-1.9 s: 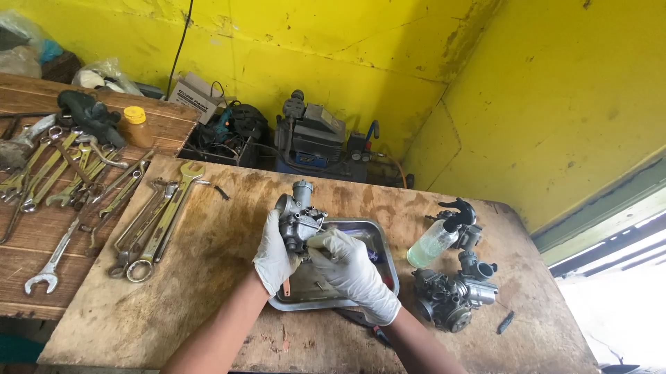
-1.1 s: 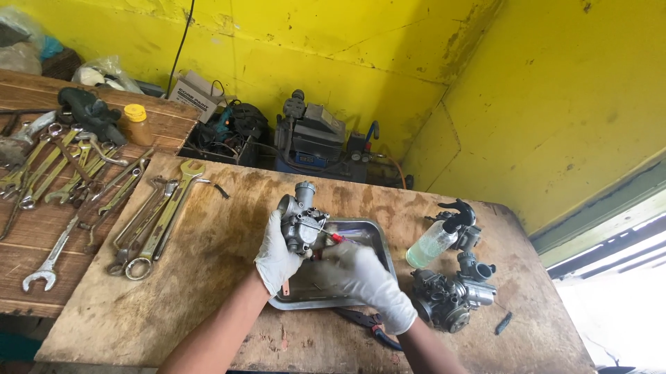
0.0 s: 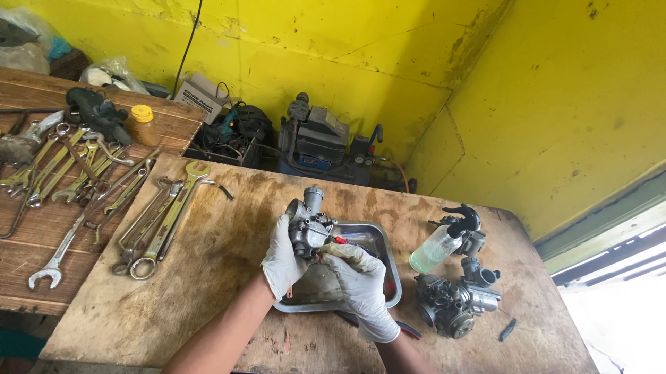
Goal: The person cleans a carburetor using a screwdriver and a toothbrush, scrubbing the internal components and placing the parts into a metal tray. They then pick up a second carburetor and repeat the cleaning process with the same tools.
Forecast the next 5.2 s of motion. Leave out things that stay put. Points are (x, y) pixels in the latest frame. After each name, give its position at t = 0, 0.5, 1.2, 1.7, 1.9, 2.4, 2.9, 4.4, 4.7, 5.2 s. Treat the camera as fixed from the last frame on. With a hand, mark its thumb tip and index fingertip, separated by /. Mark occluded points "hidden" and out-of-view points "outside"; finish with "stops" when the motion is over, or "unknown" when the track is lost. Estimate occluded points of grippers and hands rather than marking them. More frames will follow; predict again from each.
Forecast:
small silver carburetor: (309, 224) (311, 226) (314, 228) (315, 232) (316, 231) (312, 227) (297, 216) (299, 217) (305, 221) (316, 228)
wooden paintbrush with red tip: (325, 255) hidden hidden (331, 260) (355, 263) (352, 262) (351, 257) (358, 266) stops
blue and red screwdriver: (344, 242) (344, 242) (344, 242) (344, 242) (344, 242) (344, 242) (344, 242) (383, 243) (393, 246) (372, 260)
left hand: (292, 206)/(315, 216) (286, 205)/(314, 217) (300, 211)/(312, 219) (283, 205)/(307, 223) (283, 211)/(321, 227) (287, 213)/(320, 224) (279, 205)/(297, 215) (268, 209)/(307, 215) (278, 208)/(315, 217) (285, 207)/(318, 225)
right hand: (325, 258)/(329, 249) (317, 261)/(321, 251) (319, 264)/(321, 256) (323, 263)/(328, 249) (348, 261)/(355, 254) (365, 285)/(368, 272) (353, 262)/(357, 253) (394, 249)/(408, 241) (421, 247)/(425, 233) (407, 265)/(416, 248)

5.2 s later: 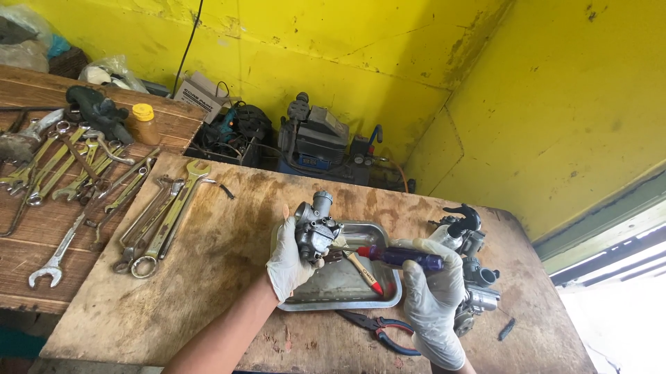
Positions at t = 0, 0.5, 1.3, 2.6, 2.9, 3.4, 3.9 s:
small silver carburetor: (316, 228) (320, 232) (323, 236) stops
blue and red screwdriver: (387, 255) (385, 263) (382, 265) (379, 282) (379, 289) (380, 294) (374, 295)
left hand: (286, 207)/(319, 224) (301, 214)/(314, 225) (309, 218)/(325, 230) (316, 213)/(326, 224) (317, 214)/(317, 212) (318, 220)/(290, 205) (317, 217)/(324, 228)
right hand: (409, 264)/(418, 248) (406, 271)/(420, 253) (399, 272)/(410, 255) (388, 301)/(397, 273) (387, 308)/(390, 281) (381, 318)/(393, 283) (380, 311)/(385, 287)

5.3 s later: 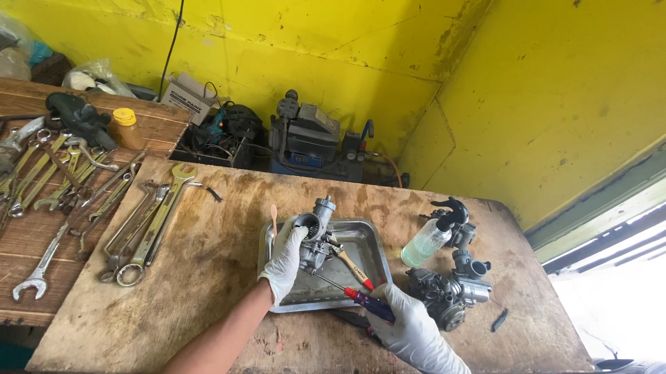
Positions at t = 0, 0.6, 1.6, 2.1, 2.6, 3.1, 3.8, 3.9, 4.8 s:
right hand: (363, 315)/(374, 306) (365, 309)/(362, 290) (363, 325)/(357, 299) (364, 313)/(376, 309) (368, 315)/(374, 312) (368, 318)/(370, 313) (364, 324)/(357, 302) (365, 323)/(360, 303) (359, 336)/(368, 315)

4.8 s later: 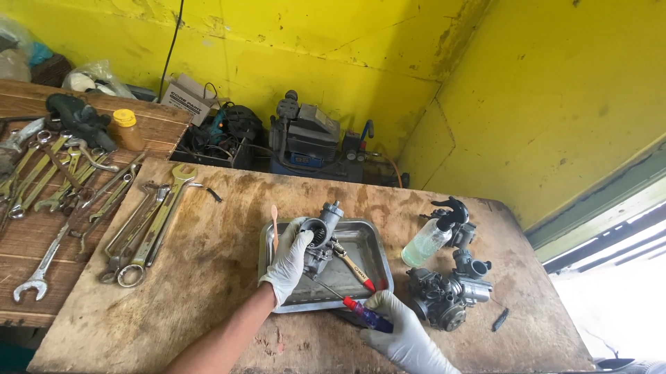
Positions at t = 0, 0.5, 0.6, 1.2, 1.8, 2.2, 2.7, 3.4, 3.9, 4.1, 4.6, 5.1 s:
small silver carburetor: (321, 241) (321, 241) (321, 241) (321, 241) (321, 242) (320, 240) (320, 241) (312, 234) (308, 233) (311, 235) (316, 240) (324, 258)
blue and red screwdriver: (360, 310) (360, 310) (360, 309) (358, 311) (361, 307) (360, 305) (359, 307) (377, 292) (336, 278) stops
left hand: (310, 230)/(317, 226) (311, 231)/(317, 226) (311, 232)/(317, 227) (312, 231)/(317, 227) (312, 231)/(317, 227) (311, 231)/(316, 226) (311, 231)/(315, 225) (302, 216)/(303, 223) (298, 207)/(302, 231) (298, 212)/(296, 240) (300, 218)/(303, 243) (306, 232)/(324, 249)
right hand: (359, 335)/(368, 313) (361, 330)/(368, 314) (362, 320)/(359, 305) (362, 333)/(359, 310) (364, 320)/(363, 303) (364, 314)/(364, 303) (361, 323)/(360, 303) (376, 303)/(375, 297) (343, 288)/(337, 267) (338, 290)/(336, 272) (330, 278)/(356, 226) (348, 237)/(349, 208)

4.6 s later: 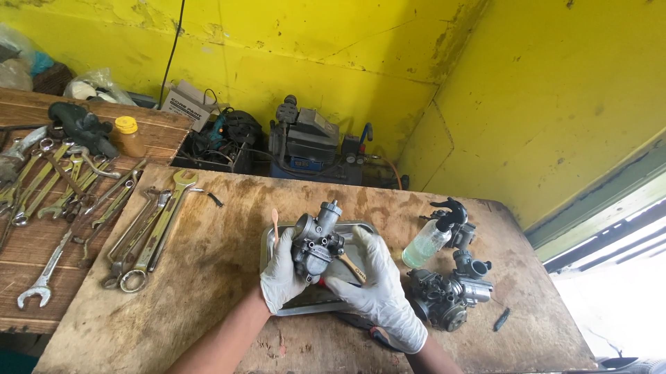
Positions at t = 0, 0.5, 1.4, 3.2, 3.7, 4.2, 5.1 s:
small silver carburetor: (317, 243) (326, 261) (358, 281) (487, 249) (493, 248) stops
left hand: (301, 222)/(305, 246) (308, 235)/(325, 252) (298, 222)/(352, 242) unknown
right hand: (331, 280)/(357, 228) (349, 239)/(349, 211) (387, 257)/(379, 243) (479, 225)/(489, 225) (492, 216)/(500, 215) (481, 258)/(483, 257) (436, 330)/(457, 275)

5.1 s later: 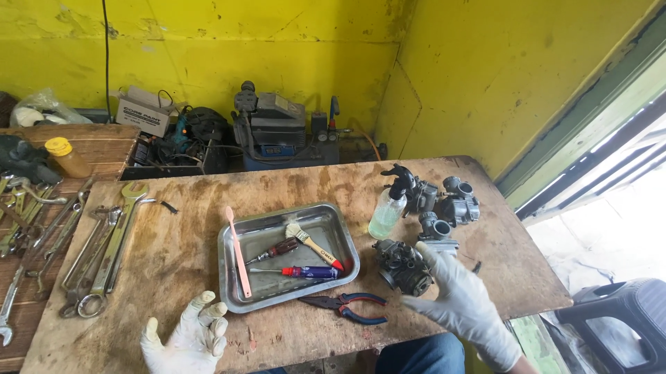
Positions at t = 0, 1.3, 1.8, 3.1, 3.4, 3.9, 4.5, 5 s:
large grey carburetor: (403, 267) (394, 274) (350, 240) (280, 203) (271, 206) (253, 211) stops
brown-handled screwdriver: (279, 249) (279, 249) (279, 249) (279, 249) (279, 249) (279, 249) (291, 244) (330, 238)
left hand: (153, 320)/(211, 295) (154, 315)/(214, 293) (195, 250)/(250, 232) (296, 230)/(283, 178) (292, 233)/(276, 181) (263, 215)/(256, 188) (233, 203)/(253, 196) (238, 206)/(258, 198)
right hand: (403, 299)/(419, 241) (380, 296)/(411, 277) (352, 269)/(366, 235) (276, 230)/(293, 216) (261, 231)/(280, 217) (286, 260)/(282, 237) (302, 247)/(302, 235) (344, 232)/(342, 222)

